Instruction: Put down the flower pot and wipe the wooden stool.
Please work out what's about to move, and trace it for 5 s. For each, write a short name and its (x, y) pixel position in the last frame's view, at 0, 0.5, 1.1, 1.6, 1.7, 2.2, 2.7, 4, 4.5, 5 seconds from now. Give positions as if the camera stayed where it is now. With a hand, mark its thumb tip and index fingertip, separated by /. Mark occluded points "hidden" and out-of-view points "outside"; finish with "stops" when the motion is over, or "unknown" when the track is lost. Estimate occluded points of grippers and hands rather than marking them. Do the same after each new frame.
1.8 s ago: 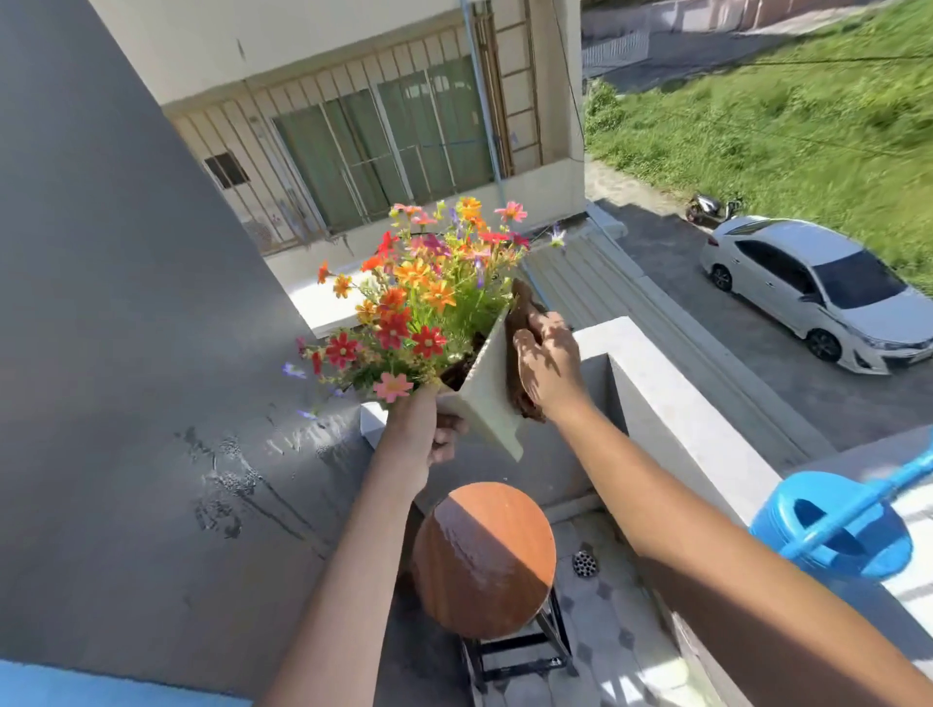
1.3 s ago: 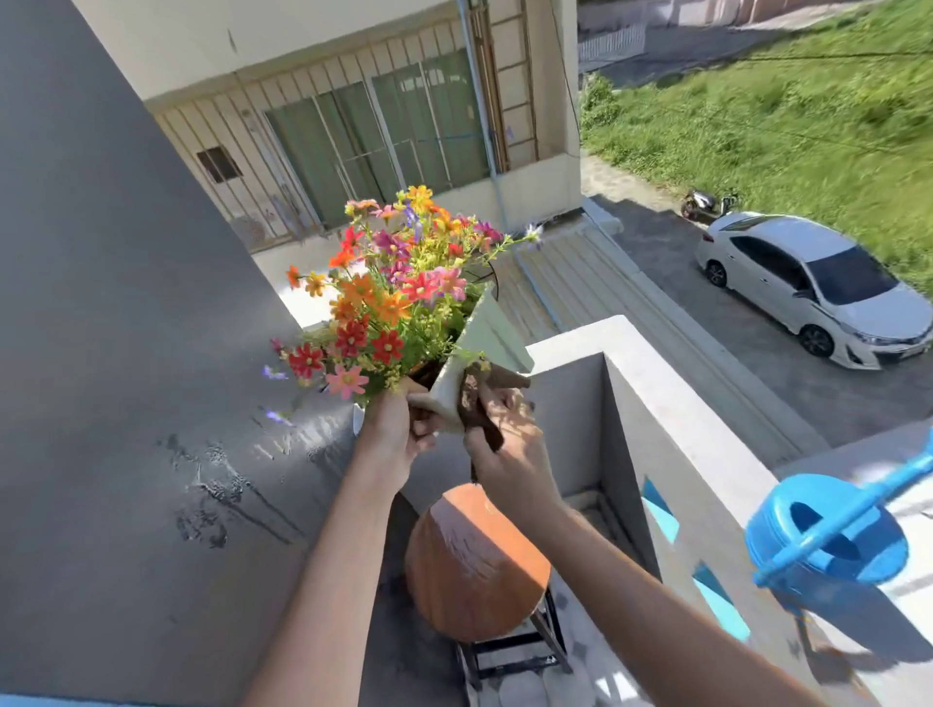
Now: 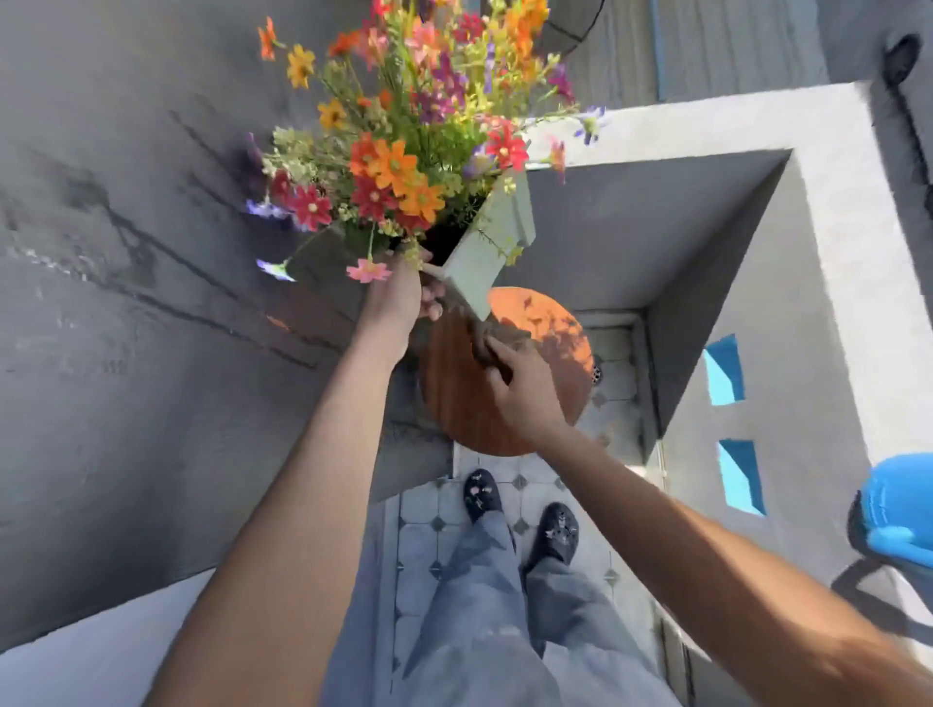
white pot of colorful flowers: (430, 175) (416, 155) (418, 154) (415, 157) (414, 157) (414, 155) (413, 169) (425, 205) stops
brown rag: (496, 341) (435, 404) (555, 314) (426, 400) (427, 374) (437, 330) (523, 298) (566, 372) (496, 429) (535, 384)
left hand: (412, 263)/(429, 265) (409, 216)/(422, 214) (411, 212)/(426, 215) (405, 208)/(415, 202) (404, 206)/(413, 202) (403, 205)/(415, 197) (399, 217)/(413, 213) (418, 260)/(432, 257) stops
right hand: (493, 374)/(488, 344) (463, 434)/(439, 406) (539, 343)/(562, 334) (436, 433)/(421, 407) (445, 392)/(433, 370) (446, 361)/(432, 341) (527, 310)/(519, 291) (575, 391)/(575, 379) (510, 463)/(496, 445) (535, 417)/(529, 395)

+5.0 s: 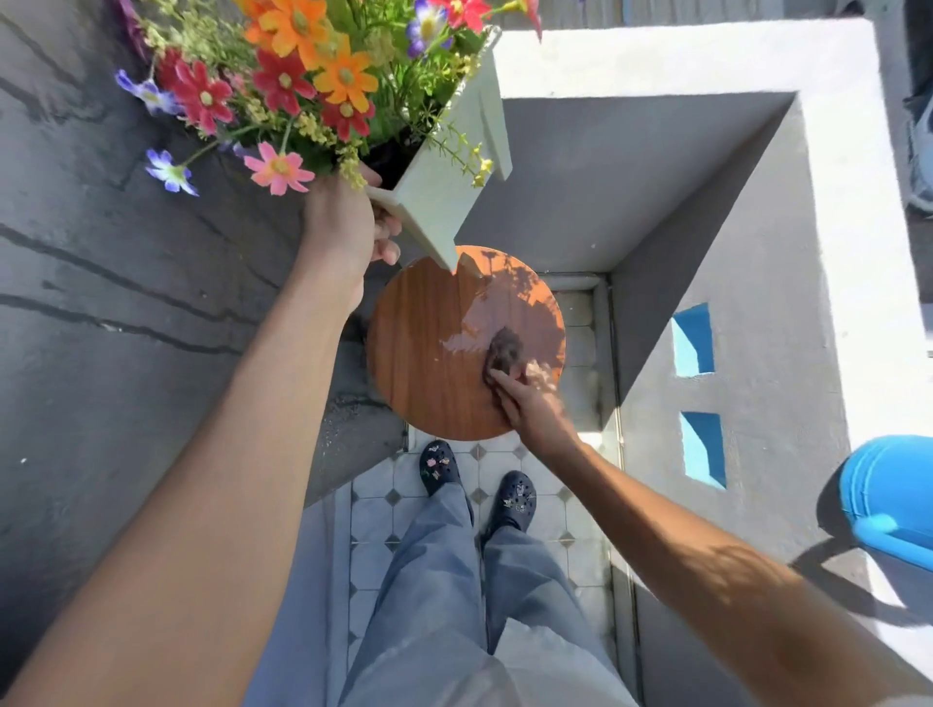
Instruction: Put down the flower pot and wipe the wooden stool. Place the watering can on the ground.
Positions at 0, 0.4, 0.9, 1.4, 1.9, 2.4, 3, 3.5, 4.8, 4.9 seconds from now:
white pot of colorful flowers: (367, 117) (358, 101) (350, 93) (354, 95) (356, 108) (383, 170) (429, 307) (481, 332) (517, 350) (517, 350)
brown rag: (503, 356) (482, 349) (402, 395) (459, 253) (453, 248) (475, 356) (538, 415) (575, 467) outside outside
blue watering can: (889, 499) (889, 499) (889, 499) (889, 499) (889, 499) (889, 499) (889, 499) (889, 499) outside outside
left hand: (358, 198)/(376, 188) (338, 181)/(358, 166) (332, 159)/(352, 152) (332, 154)/(355, 153) (337, 168)/(358, 169) (362, 241)/(387, 237) (445, 389)/(461, 396) (527, 401)/(521, 407) outside outside
right hand: (503, 393)/(496, 368) (498, 376)/(485, 355) (419, 432)/(403, 414) (455, 278)/(448, 264) (445, 264)/(443, 249) (504, 388)/(494, 372) (523, 452)/(540, 400) (594, 454)/(582, 453) outside outside

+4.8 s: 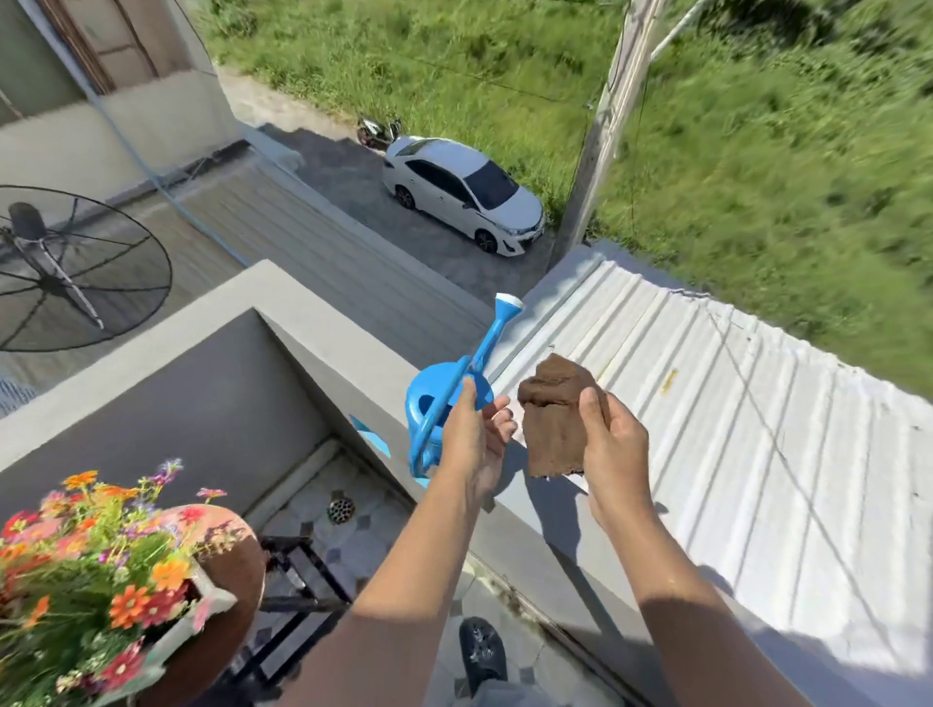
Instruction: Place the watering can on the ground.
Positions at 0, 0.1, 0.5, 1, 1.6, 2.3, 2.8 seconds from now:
brown rag: (557, 415) (556, 401) (516, 386) (403, 459) (397, 543) (376, 541) (364, 539)
blue watering can: (446, 405) (445, 403) (424, 405) (333, 460) (353, 547) (367, 541) (376, 561)
left hand: (472, 379)/(491, 391) (468, 364)/(487, 382) (433, 367)/(452, 370) (325, 432)/(342, 465) (350, 539)/(359, 555) (365, 542)/(375, 551) (356, 540)/(348, 545)
right hand: (588, 388)/(567, 388) (584, 374)/(564, 375) (535, 355)/(518, 357) (412, 426)/(400, 433) (402, 524)/(402, 519) unknown

